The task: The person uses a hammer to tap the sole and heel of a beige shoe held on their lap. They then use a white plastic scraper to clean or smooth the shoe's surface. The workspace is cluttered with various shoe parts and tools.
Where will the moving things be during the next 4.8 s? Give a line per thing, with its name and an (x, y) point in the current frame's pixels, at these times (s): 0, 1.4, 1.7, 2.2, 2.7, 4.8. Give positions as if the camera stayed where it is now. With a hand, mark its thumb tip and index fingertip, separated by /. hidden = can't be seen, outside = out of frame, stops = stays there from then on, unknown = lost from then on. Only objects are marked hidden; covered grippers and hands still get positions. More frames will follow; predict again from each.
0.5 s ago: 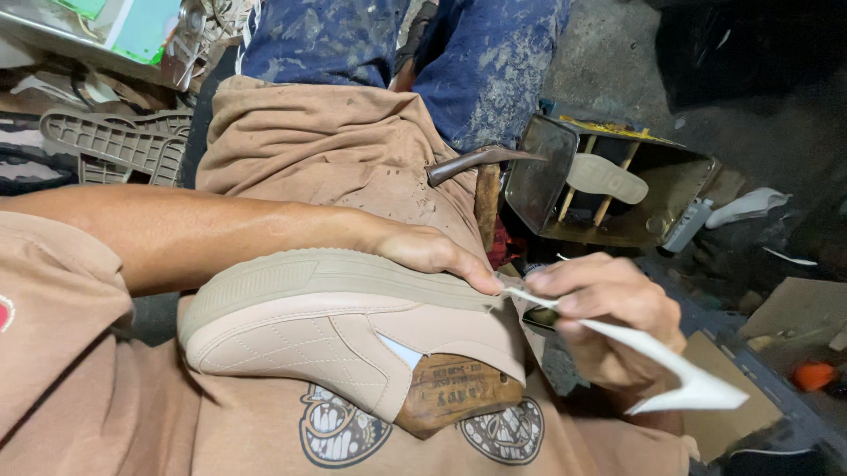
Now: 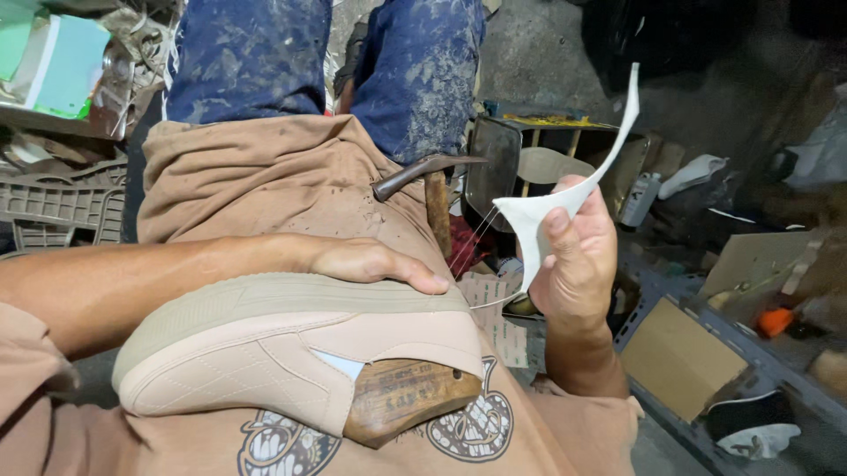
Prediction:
beige slip-on shoe on a wooden last: (302, 352) (309, 347) (306, 349) (311, 354) (312, 354) (326, 361)
white plastic scraper: (549, 212) (586, 165) (495, 297) (484, 312) (504, 326) (425, 321)
left hand: (466, 306)/(443, 309) (442, 287)/(447, 324) (471, 325)/(450, 333) (476, 317)/(455, 321) (473, 313)/(450, 315) (455, 301)/(450, 321)
right hand: (556, 216)/(559, 203) (624, 123)/(611, 109) (490, 279)/(479, 275) (483, 306)/(464, 302) (476, 303)/(467, 299) (445, 321)/(462, 329)

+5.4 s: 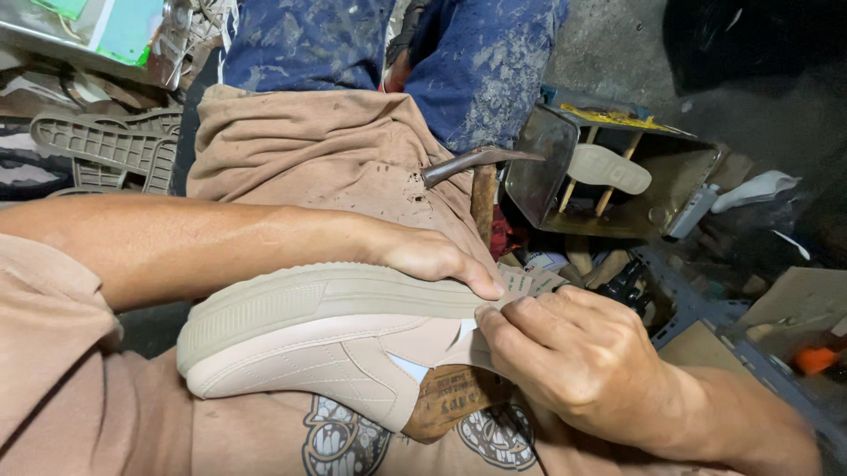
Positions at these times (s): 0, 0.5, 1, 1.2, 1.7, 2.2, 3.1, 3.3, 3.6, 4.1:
beige slip-on shoe on a wooden last: (352, 341) (337, 338) (338, 337) (338, 340) (337, 344) (336, 348) (338, 344) (338, 338) (344, 323) (351, 299)
white plastic scraper: (467, 328) (507, 329) (520, 329) (503, 339) (533, 342) (498, 334) (458, 326) (469, 313) (612, 143) hidden
left hand: (493, 302)/(485, 318) (490, 301)/(479, 324) (476, 295)/(487, 308) (481, 301)/(490, 313) (488, 304)/(487, 317) (489, 305)/(478, 314) (486, 301)/(476, 315) (459, 289)/(489, 308) (482, 269)/(493, 284) (475, 239)/(504, 258)
right hand: (493, 337)/(497, 333) (528, 337)/(546, 347) (537, 337)/(538, 330) (527, 343)/(524, 338) (540, 354)/(549, 350) (521, 337)/(525, 342) (487, 329)/(500, 347) (494, 301)/(501, 297) (640, 83)/(634, 57) outside

